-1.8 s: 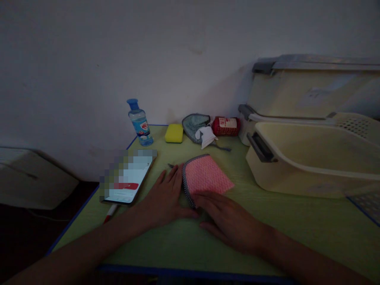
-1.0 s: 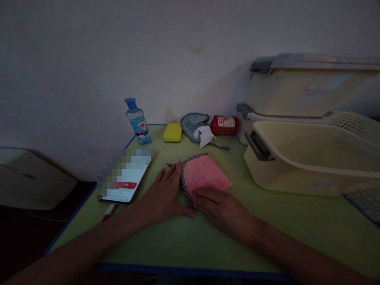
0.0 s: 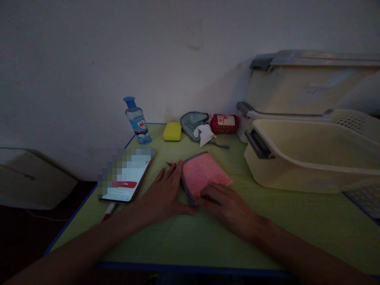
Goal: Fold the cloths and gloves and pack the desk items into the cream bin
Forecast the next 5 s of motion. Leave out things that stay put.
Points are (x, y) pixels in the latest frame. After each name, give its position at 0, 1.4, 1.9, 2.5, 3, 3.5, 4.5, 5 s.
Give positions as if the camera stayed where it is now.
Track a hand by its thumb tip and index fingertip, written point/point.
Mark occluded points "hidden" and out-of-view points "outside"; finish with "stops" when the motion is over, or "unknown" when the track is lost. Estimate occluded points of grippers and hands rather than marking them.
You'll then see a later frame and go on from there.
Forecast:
pink cloth with checkered trim: (204, 177) (201, 179) (202, 187) (203, 194) (203, 194) (202, 194) (195, 212) (200, 223)
left hand: (192, 211)/(183, 160) (193, 211)/(200, 178) (191, 203)/(195, 188) (202, 202)/(202, 177) unknown
right hand: (200, 204)/(196, 202) (216, 181)/(215, 185) (219, 199)/(222, 210) (201, 210)/(194, 180) (203, 229)/(198, 177) (209, 214)/(203, 175) (210, 234)/(208, 223) (213, 199)/(206, 201)

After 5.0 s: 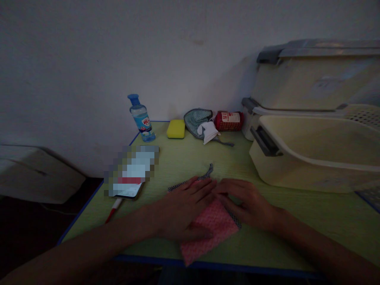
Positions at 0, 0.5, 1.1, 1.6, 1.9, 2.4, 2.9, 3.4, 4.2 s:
pink cloth with checkered trim: (204, 219) (207, 224) stops
left hand: (212, 237)/(219, 192) (216, 240)/(221, 197) (201, 192)/(207, 187) (201, 191)/(207, 183) (202, 191)/(208, 186) (199, 189)/(210, 186) (200, 189)/(210, 193) (199, 191)/(210, 196) (201, 191)/(209, 197)
right hand: (218, 196)/(210, 199) (216, 182)/(208, 185) (213, 188)/(207, 185) (215, 191)/(212, 189) (214, 191)/(212, 193) (213, 181)/(210, 183) (218, 182)/(209, 173) (214, 185)/(214, 170) (215, 185)/(206, 187)

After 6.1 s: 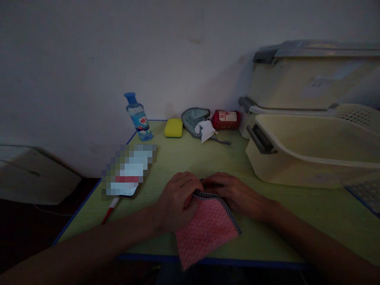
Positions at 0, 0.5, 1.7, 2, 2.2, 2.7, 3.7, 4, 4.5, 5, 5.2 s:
pink cloth with checkered trim: (204, 223) (204, 222) (204, 221) (203, 221) (205, 217) (206, 214) (201, 200) (203, 200) (196, 188) stops
left hand: (197, 193)/(204, 194) (196, 188)/(203, 181) (202, 199)/(207, 185) (203, 200)/(207, 185) (205, 206)/(209, 183) (208, 215)/(210, 182) (205, 200)/(203, 171) (205, 201)/(206, 174) (201, 189)/(198, 165) (203, 203)/(200, 170) (204, 207)/(201, 171)
right hand: (211, 197)/(198, 196) (211, 194)/(199, 193) (212, 186)/(209, 187) (213, 187)/(210, 189) (213, 184)/(210, 186) (214, 180)/(212, 184) (214, 184)/(201, 174) (215, 185)/(201, 174) (212, 194)/(204, 192) (210, 195)/(206, 195) (211, 195)/(210, 195)

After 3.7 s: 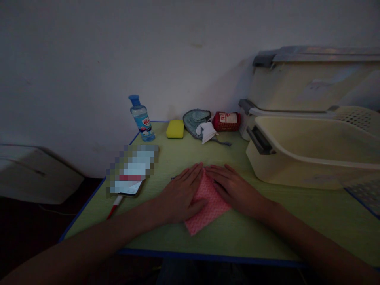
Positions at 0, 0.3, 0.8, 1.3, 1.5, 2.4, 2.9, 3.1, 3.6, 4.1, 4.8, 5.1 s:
pink cloth with checkered trim: (202, 199) (203, 199) (197, 188) (197, 189) (197, 190) (208, 209) (207, 209) (208, 209) (201, 196) (199, 193) (199, 189) (200, 188)
left hand: (206, 200)/(204, 171) (206, 200)/(207, 174) (202, 189)/(199, 165) (204, 202)/(201, 170) (205, 206)/(202, 171) (210, 236)/(214, 193) (208, 247)/(215, 193) (208, 245)/(215, 193) (202, 223)/(208, 180) (203, 219)/(207, 180) (200, 209)/(212, 188) (195, 205)/(211, 188)
right hand: (214, 183)/(202, 174) (216, 185)/(202, 174) (212, 193)/(204, 191) (210, 194)/(207, 194) (211, 194)/(210, 194) (209, 226)/(195, 182) (210, 223)/(198, 181) (210, 221)/(199, 180) (211, 216)/(207, 202) (221, 207)/(208, 206) (219, 192)/(213, 192) (221, 196)/(212, 192)

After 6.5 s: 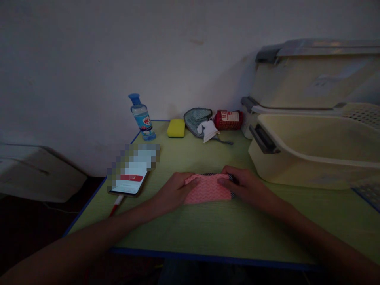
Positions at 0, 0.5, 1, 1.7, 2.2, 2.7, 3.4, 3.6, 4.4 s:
left hand: (201, 178)/(196, 191) (198, 176)/(191, 187) (196, 176)/(197, 183) (195, 177)/(199, 180) (193, 177)/(194, 177) (194, 175)/(197, 172) (209, 203)/(210, 176) (208, 204)/(209, 176) (209, 201)/(209, 177)
right hand: (219, 178)/(226, 185) (219, 177)/(226, 186) (219, 178)/(223, 184) (217, 179)/(215, 177) (218, 179)/(214, 178) (217, 179)/(213, 181) (213, 189)/(204, 175) (211, 192)/(206, 175) (209, 197)/(204, 175)

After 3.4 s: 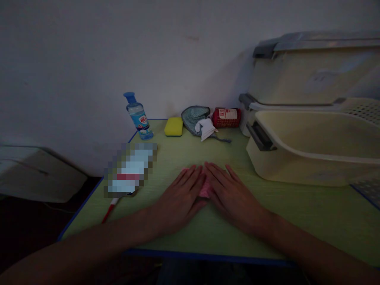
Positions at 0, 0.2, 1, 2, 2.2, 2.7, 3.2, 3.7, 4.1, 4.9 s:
pink cloth with checkered trim: (204, 185) (205, 184) (204, 185) (205, 185) (205, 184) (206, 170) (203, 166) (204, 168) (204, 167) (203, 179)
left hand: (206, 201)/(207, 175) (205, 203)/(206, 174) (206, 200)/(206, 175) (204, 199)/(205, 174) (197, 194)/(204, 174) (194, 173)/(190, 179) (199, 178)/(196, 177) (200, 186)/(197, 176) (201, 185)/(198, 177) (201, 187)/(205, 177)
right hand: (210, 188)/(201, 173) (208, 191)/(203, 173) (206, 195)/(201, 174) (210, 197)/(202, 172) (218, 196)/(203, 173) (219, 166)/(220, 162) (218, 163)/(217, 155) (213, 172)/(213, 163) (209, 173)/(209, 168) (205, 179)/(205, 177)

